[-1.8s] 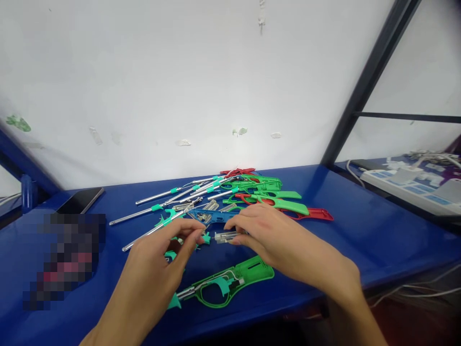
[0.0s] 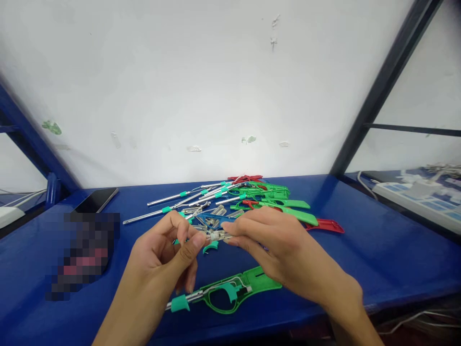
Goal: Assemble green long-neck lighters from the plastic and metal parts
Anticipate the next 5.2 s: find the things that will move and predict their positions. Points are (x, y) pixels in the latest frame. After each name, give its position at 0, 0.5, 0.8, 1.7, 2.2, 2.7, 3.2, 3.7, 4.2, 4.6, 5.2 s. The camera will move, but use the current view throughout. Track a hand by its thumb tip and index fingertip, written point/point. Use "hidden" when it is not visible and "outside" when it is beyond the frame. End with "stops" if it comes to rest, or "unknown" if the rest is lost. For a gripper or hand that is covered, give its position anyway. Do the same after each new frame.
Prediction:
small clear gas tank with white valve: (223, 235) (212, 234) (212, 234) (262, 250) (246, 281) (244, 308) (251, 287) (250, 259) stops
left hand: (205, 229)/(176, 244) (200, 231)/(159, 257) (198, 230)/(162, 254) (223, 271)/(233, 278) (228, 289)/(229, 294) (225, 286)/(226, 299) (224, 270)/(228, 283) (227, 262)/(235, 272) stops
right hand: (233, 238)/(225, 242) (233, 236)/(211, 245) (232, 234)/(212, 246) (254, 262)/(263, 262) (244, 269)/(252, 283) (239, 281)/(249, 296) (246, 265)/(245, 282) (251, 263)/(247, 266) (247, 265)/(241, 262) stops

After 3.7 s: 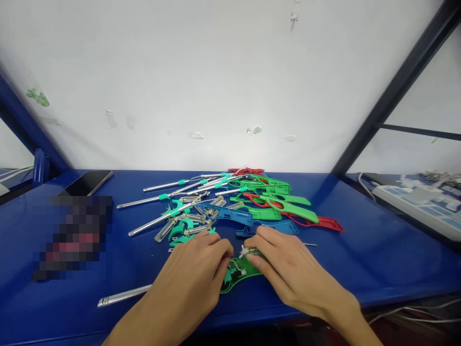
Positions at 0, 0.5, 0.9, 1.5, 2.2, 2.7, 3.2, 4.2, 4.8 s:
left hand: (225, 254)/(232, 263) (227, 253)/(232, 263) (227, 253)/(232, 264) (227, 253)/(231, 265) (225, 253)/(231, 265) (226, 254)/(230, 266) (224, 255)/(227, 266) (226, 254)/(227, 273) (223, 257)/(227, 273)
right hand: (250, 255)/(245, 258) (245, 258)/(239, 254) stops

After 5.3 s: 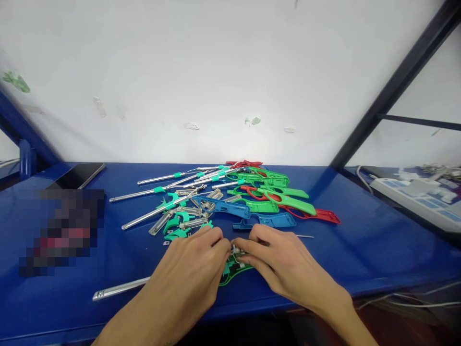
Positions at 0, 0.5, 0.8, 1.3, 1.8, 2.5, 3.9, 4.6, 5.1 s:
green lighter body with long metal neck: (227, 269) (227, 270) (226, 270) (227, 266) (228, 263) (229, 263) (231, 262) stops
small clear gas tank with white valve: (240, 251) (243, 249) (243, 249) (245, 246) (250, 245) (252, 251) (254, 254) stops
left hand: (216, 252)/(222, 265) (222, 253)/(222, 263) (222, 254)/(221, 263) (222, 263)/(221, 257) (225, 271)/(222, 264) (225, 268)/(225, 265) (226, 268)/(234, 260) (227, 269)/(241, 266) (225, 270)/(241, 267)
right hand: (242, 256)/(233, 249) (241, 253)/(232, 246) (242, 253)/(232, 246) (244, 249)/(233, 234) (252, 247)/(241, 239) (257, 251)/(244, 246) (256, 256)/(240, 248) (255, 266)/(242, 246) (253, 266)/(241, 246)

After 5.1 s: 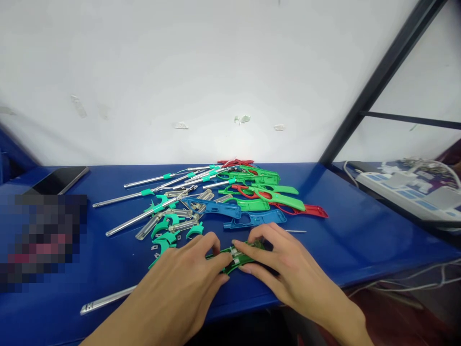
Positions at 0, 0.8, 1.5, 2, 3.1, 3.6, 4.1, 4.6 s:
green plastic lighter shell half: (251, 205) (251, 205) (251, 205) (251, 205) (251, 205) (251, 205) (248, 198) (249, 187)
left hand: (216, 272)/(232, 268) (212, 259)/(218, 258) (215, 258)/(221, 261) (194, 239)/(197, 238) (173, 231)/(180, 224) (173, 230)/(178, 231) (171, 231)/(180, 231) (173, 230)/(182, 225)
right hand: (243, 266)/(231, 246) (244, 265)/(237, 252) (247, 266)/(239, 250) (247, 263)/(238, 252) (253, 205)/(250, 199) (249, 198)/(250, 192) (249, 198)/(254, 193) (252, 190)/(252, 194)

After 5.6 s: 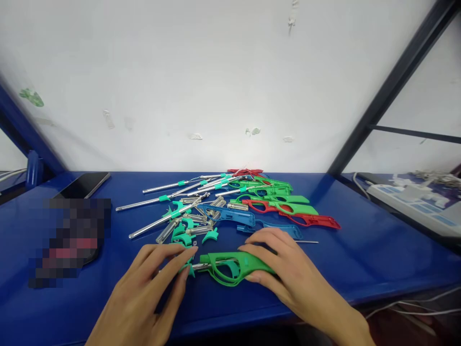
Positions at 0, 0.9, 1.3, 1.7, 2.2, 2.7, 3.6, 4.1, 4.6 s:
green lighter body with long metal neck: (228, 272) (230, 273) (231, 273) (231, 273) (232, 277) (228, 276) (227, 286) (227, 285) (228, 281)
green plastic lighter shell half: (242, 262) (241, 265) (241, 265) (240, 265) (242, 269) (241, 267) (241, 277) (242, 276) (244, 271)
left hand: (184, 270)/(197, 251) (196, 275)/(214, 256) (197, 277)/(213, 258) (195, 278)/(212, 265) (183, 279)/(213, 269) (179, 282)/(206, 265) (195, 294)/(210, 274) unknown
right hand: (247, 275)/(239, 255) (244, 275)/(235, 257) (246, 276)/(237, 255) (250, 273)/(237, 253) (251, 277)/(237, 258) (251, 280)/(243, 262) (257, 289)/(247, 272) (257, 288)/(247, 272) (255, 285)/(246, 259)

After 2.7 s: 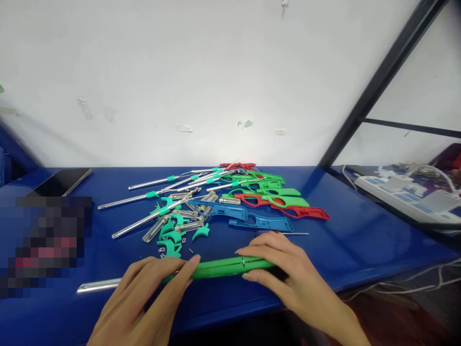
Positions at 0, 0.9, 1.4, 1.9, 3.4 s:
green lighter body with long metal neck: (220, 271) (219, 281) (219, 281) (220, 276) (224, 275)
green plastic lighter shell half: (231, 262) (231, 273) (231, 273) (234, 266) (238, 269)
left hand: (167, 282)/(196, 262) (185, 292)/(200, 271) unknown
right hand: (242, 275)/(234, 257) (248, 284)/(238, 267) (248, 283)/(238, 267) (246, 280)/(237, 254) (260, 276)/(249, 261)

